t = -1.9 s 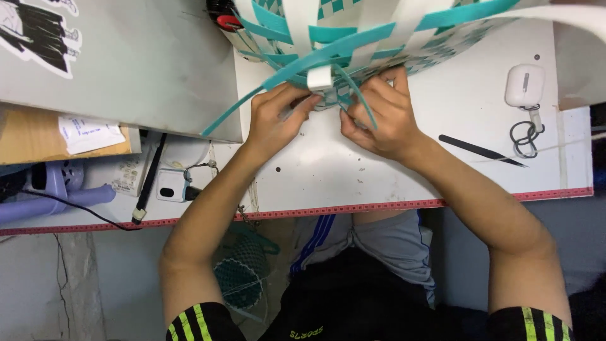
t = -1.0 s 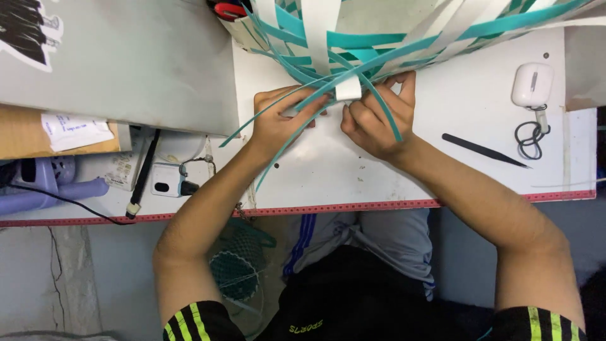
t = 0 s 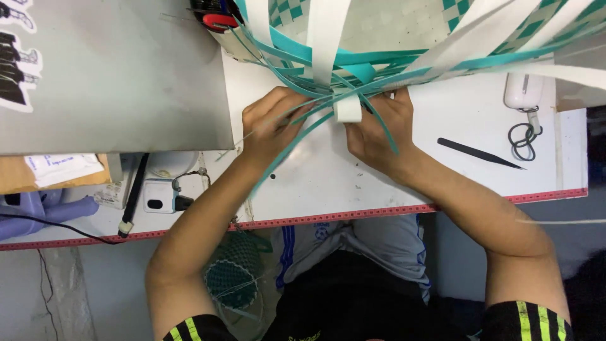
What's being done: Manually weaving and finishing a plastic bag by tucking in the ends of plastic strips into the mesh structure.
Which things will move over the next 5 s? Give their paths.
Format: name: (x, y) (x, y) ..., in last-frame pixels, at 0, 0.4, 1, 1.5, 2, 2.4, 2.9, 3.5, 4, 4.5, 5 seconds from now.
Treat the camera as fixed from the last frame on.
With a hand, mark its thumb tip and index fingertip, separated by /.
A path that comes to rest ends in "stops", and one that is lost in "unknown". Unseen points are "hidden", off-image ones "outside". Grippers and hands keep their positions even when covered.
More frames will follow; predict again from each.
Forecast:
teal and white woven plastic bag: (388, 45) (391, 39) (391, 53) (397, 57) (389, 53) (389, 51) (397, 54) (392, 59) (394, 59) (390, 56) (390, 52)
left hand: (311, 98)/(315, 100) (313, 98)/(315, 99) (316, 101)/(317, 101) (328, 116)/(333, 106) (335, 106)/(339, 102) (311, 93)/(313, 89) (338, 110)/(340, 96) (339, 100)/(337, 100) (329, 101)/(328, 100) (332, 101)/(331, 100) (330, 95)/(329, 89)
right hand: (344, 104)/(346, 115) (356, 100)/(362, 123) (331, 126)/(349, 136) (349, 129)/(359, 134) (351, 139)/(344, 141) (352, 113)/(353, 117) (362, 123)/(374, 132) (359, 123)/(377, 136) (350, 125)/(372, 133) (356, 106)/(358, 113) (362, 98)/(358, 114)

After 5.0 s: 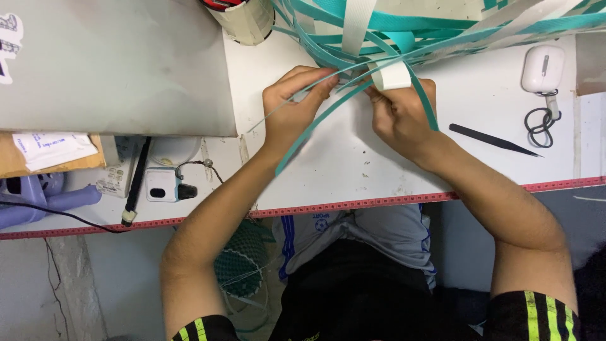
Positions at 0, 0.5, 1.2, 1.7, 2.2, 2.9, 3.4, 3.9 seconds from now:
teal and white woven plastic bag: (402, 30) (408, 28) (407, 26) (409, 29) (409, 31) (408, 30) (425, 47) (440, 49)
left hand: (337, 79)/(337, 72) (341, 84)/(341, 76) (328, 75)/(327, 61) (331, 71)/(328, 71) (316, 67)/(316, 71) (285, 64)/(289, 64) (306, 72)/(304, 71) (323, 76)/(322, 76)
right hand: (372, 82)/(367, 99) (363, 70)/(361, 85) (373, 76)/(368, 93) (363, 81)/(351, 82) (359, 89)/(373, 102) (404, 82)/(405, 71) (427, 129)/(418, 108) (436, 82)/(401, 64)

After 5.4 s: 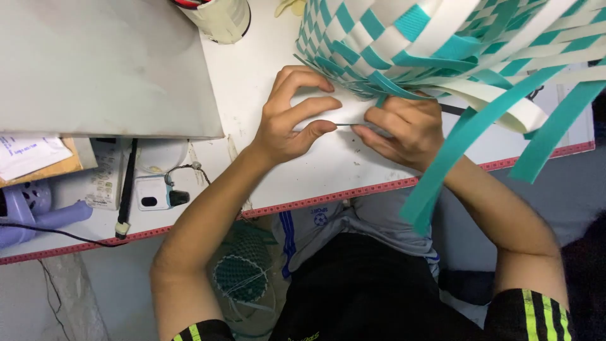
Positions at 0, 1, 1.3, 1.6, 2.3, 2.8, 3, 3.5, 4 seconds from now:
teal and white woven plastic bag: (417, 43) (413, 41) (409, 41) (407, 39) (402, 41) (404, 40) (404, 39) (411, 37) (412, 35)
left hand: (336, 129)/(342, 108) (378, 72)/outside (377, 70)/outside (377, 72)/outside (367, 65)/outside (369, 66)/outside (371, 63)/outside (369, 67)/outside (370, 62)/outside
right hand: (359, 129)/(363, 121) (393, 92)/(403, 104) (394, 87)/(396, 98) (391, 81)/(398, 102) (392, 72)/(403, 94) (393, 68)/(402, 89) (391, 67)/(401, 88) (401, 83)/(404, 90) (409, 68)/(407, 76)

